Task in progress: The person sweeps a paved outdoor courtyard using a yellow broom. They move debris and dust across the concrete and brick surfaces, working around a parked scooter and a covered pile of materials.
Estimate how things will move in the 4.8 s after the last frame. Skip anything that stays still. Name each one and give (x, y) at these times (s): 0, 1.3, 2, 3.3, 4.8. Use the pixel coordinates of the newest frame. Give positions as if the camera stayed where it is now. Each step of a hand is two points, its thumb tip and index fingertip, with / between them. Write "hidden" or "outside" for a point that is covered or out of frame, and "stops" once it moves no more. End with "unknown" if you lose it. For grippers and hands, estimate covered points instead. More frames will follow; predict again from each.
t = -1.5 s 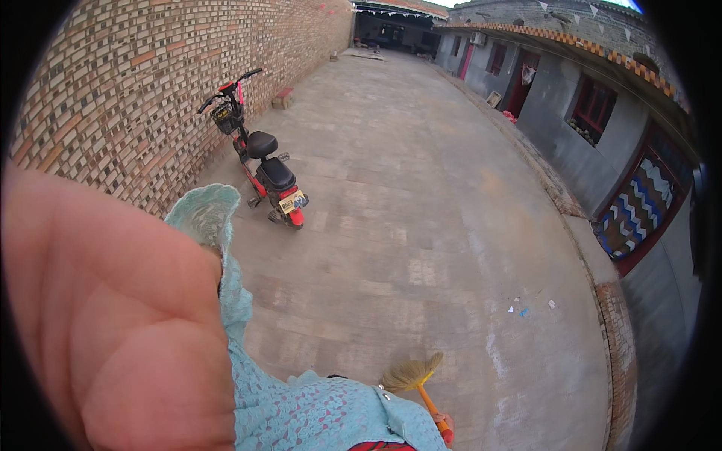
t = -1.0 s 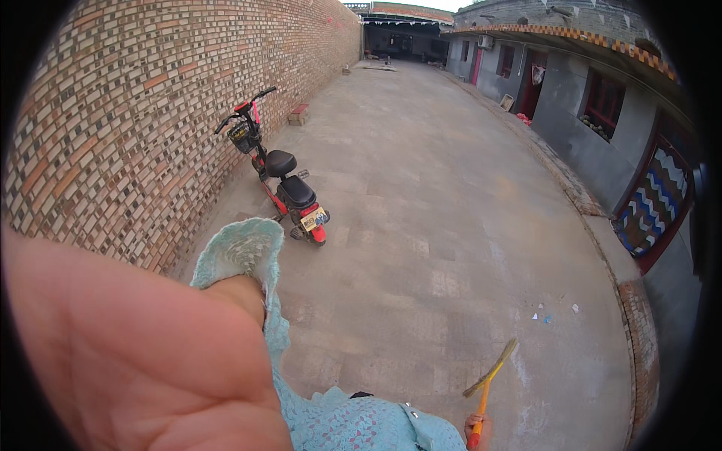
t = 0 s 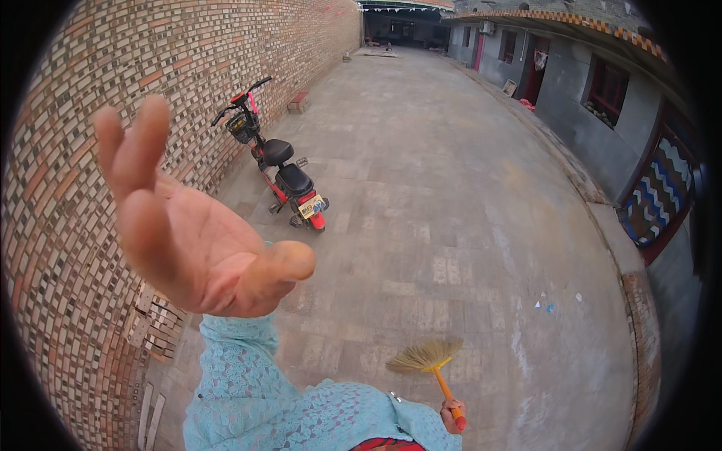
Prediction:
yellow broom with orange handle: (440, 378) (467, 372) (460, 303) (499, 388) (465, 249)
right hand: (457, 400)/(455, 400) (486, 387)/(486, 389) (469, 337)/(469, 339) (513, 405)/(510, 404) (476, 261)/(470, 260)

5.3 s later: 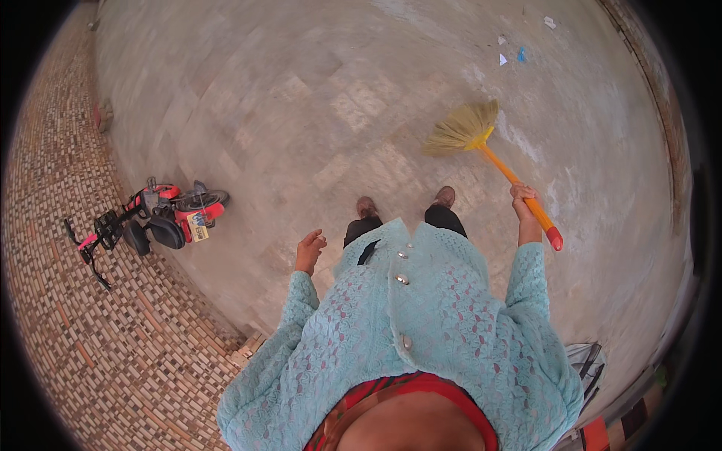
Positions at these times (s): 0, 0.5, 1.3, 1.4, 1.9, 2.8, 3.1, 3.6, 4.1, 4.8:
yellow broom with orange handle: (499, 165) (543, 187) (508, 128) (513, 132) (397, 50) (600, 162) (541, 117) (554, 166) (624, 142) (586, 115)
left hand: (323, 239)/(322, 233) (325, 240)/(324, 234) (328, 208)/(330, 203) (322, 211)/(324, 206) (326, 247)/(327, 243) (343, 185)/(344, 181) (341, 177)/(342, 174) (345, 169)/(346, 165) (354, 166)/(352, 162) (366, 123)/(368, 123)
right hand: (528, 186)/(521, 181) (543, 207)/(542, 210) (531, 141)/(528, 142) (527, 148)/(524, 152) (428, 75)/(428, 79) (597, 202)/(595, 203) (559, 182)/(553, 179) (569, 203)/(564, 200) (623, 191)/(620, 188) (600, 139)/(598, 137)

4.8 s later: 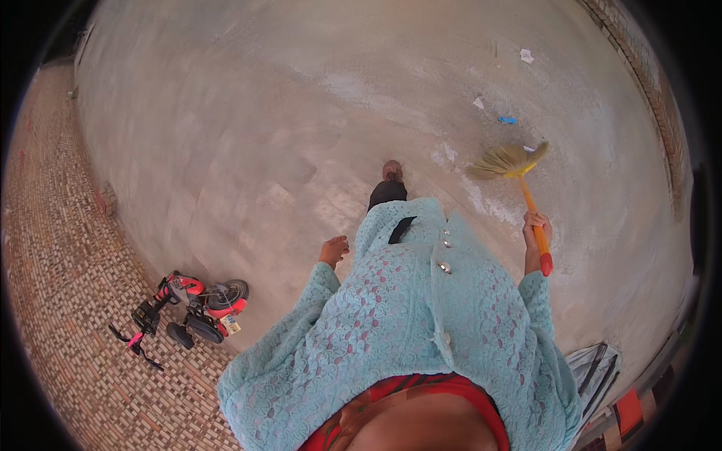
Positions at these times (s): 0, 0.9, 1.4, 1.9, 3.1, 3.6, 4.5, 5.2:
yellow broom with orange handle: (527, 194) (484, 135) (569, 177) (485, 130) (470, 73) (562, 129) (513, 104) (552, 100)
blue scrap: (508, 120) (508, 120) (566, 152) (595, 152) stops
triangular white paper scrap: (529, 149) (529, 149) (539, 144) (563, 144) stops
left hand: (345, 243)/(347, 238) (341, 206)/(341, 201) (356, 185)/(355, 181) (343, 186)/(342, 183) (344, 190)/(344, 186) (333, 143)/(334, 142) (339, 144)/(340, 143) (355, 138)/(354, 135)
right hand: (540, 215)/(538, 212) (502, 151)/(498, 152) (568, 216)/(567, 217) (501, 150)/(498, 151) (489, 94)/(486, 97) (571, 144)/(569, 147) (529, 125)/(525, 124) (561, 143)/(560, 147)

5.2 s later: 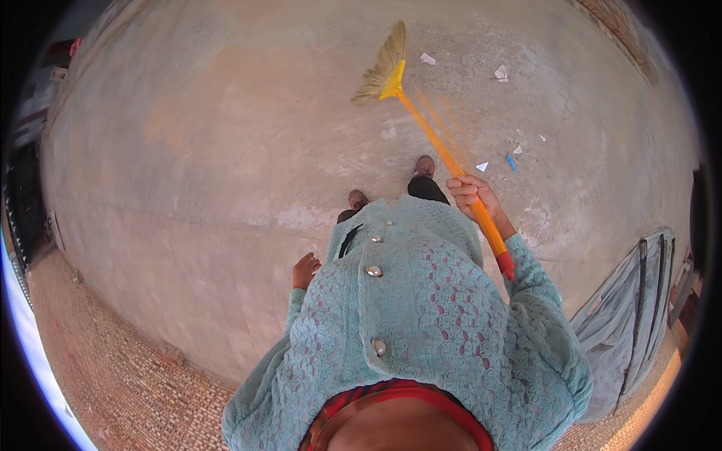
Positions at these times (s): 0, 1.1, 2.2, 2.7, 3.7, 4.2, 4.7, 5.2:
yellow broom with orange handle: (432, 138) (453, 127) (493, 100) (335, 82) (399, 79) (414, 93) (509, 117) (452, 114)
left hand: (314, 259)/(313, 252) (300, 245)/(300, 239) (309, 210)/(312, 206) (299, 269)/(296, 261) (284, 210)/(286, 204) (280, 228)/(282, 221) (277, 188)/(281, 183) (256, 171)/(257, 164)
right hand: (462, 175)/(462, 180) (471, 169)/(471, 174) (505, 131)/(504, 138) (354, 87)/(355, 91) (446, 129)/(439, 127) (441, 105)/(436, 108) (509, 148)/(508, 142) (472, 138)/(466, 135)

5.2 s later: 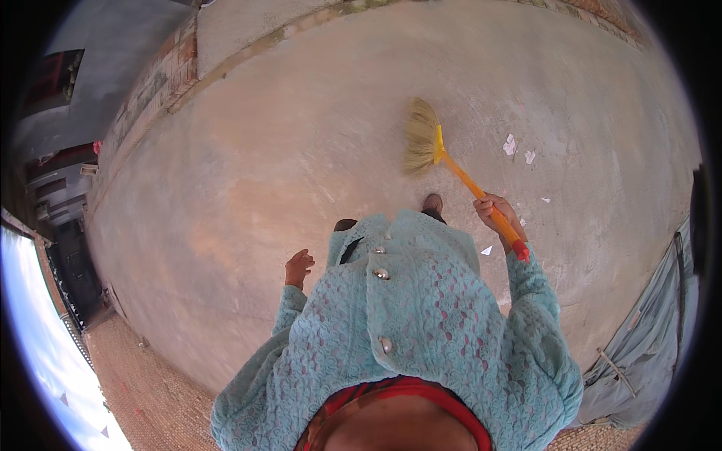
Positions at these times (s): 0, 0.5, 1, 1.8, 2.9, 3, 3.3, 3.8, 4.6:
yellow broom with orange handle: (463, 177) (510, 167) (417, 162) (488, 144) (506, 144) (497, 146) (475, 161) (517, 142) (459, 156)
left hand: (310, 260)/(310, 253) (350, 248)/(352, 248) (338, 216)/(339, 209) (345, 222)/(347, 216) (337, 218)/(338, 210) (336, 215)/(337, 208) (324, 213)/(324, 205) (342, 230)/(344, 228) (342, 233)/(342, 228)
right hand: (485, 195)/(479, 192) (518, 217)/(520, 200) (448, 182)/(445, 183) (499, 178)/(497, 182) (517, 180)/(514, 183) (511, 184)/(508, 187) (490, 182)/(488, 183) (522, 170)/(521, 170) (479, 173)/(476, 175)

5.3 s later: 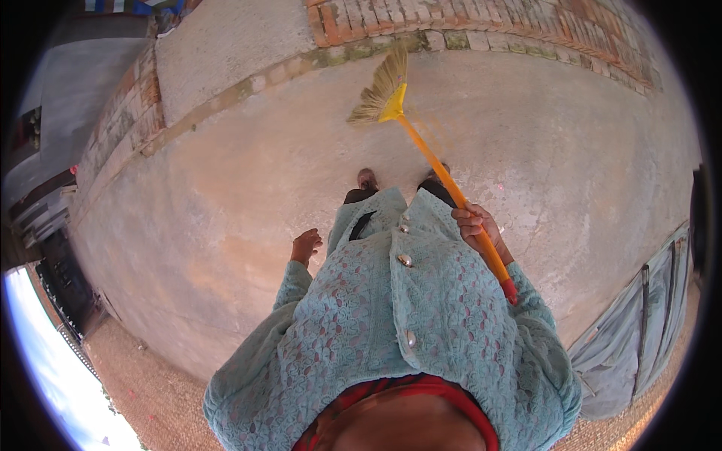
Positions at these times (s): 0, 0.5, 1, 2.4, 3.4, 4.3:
yellow broom with orange handle: (429, 154) (464, 156) (479, 141) (402, 143) (386, 141) (501, 130)
left hand: (318, 238)/(319, 231) (297, 259)/(298, 252) (312, 238)/(312, 233) (307, 257)/(307, 250) (316, 261)/(315, 253) (325, 255)/(325, 247)
right hand: (470, 204)/(469, 210) (481, 181)/(480, 184) (501, 196)/(488, 183) (423, 157)/(418, 159) (411, 165)/(414, 169) (510, 176)/(501, 164)

